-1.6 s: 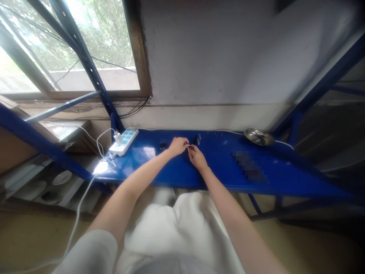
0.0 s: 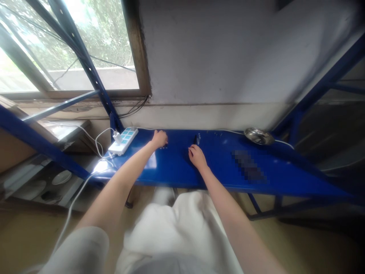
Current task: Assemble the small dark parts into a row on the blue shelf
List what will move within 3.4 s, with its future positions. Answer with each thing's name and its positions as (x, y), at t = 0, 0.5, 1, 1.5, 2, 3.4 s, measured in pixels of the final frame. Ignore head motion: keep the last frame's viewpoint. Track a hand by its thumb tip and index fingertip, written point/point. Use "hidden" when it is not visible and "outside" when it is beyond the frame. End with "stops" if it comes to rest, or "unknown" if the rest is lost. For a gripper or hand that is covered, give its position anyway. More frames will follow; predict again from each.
small black cap: hidden hidden hidden hidden (193, 142) (179, 147)
left hand: (166, 142)/(166, 144) (167, 143)/(167, 143) (183, 138)/(186, 135) (191, 145)/(197, 137) (192, 142)/(193, 143) (179, 149)/(180, 147)
right hand: (189, 150)/(186, 149) (189, 150)/(186, 149) (194, 148)/(191, 147) (199, 150)/(197, 146) (197, 150)/(197, 145) (197, 145)/(195, 145)

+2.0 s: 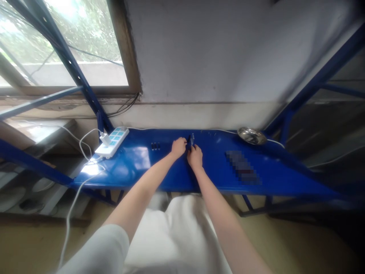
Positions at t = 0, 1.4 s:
small black cap: (186, 143) (172, 149)
left hand: (185, 143)/(187, 144) (172, 151)/(172, 149)

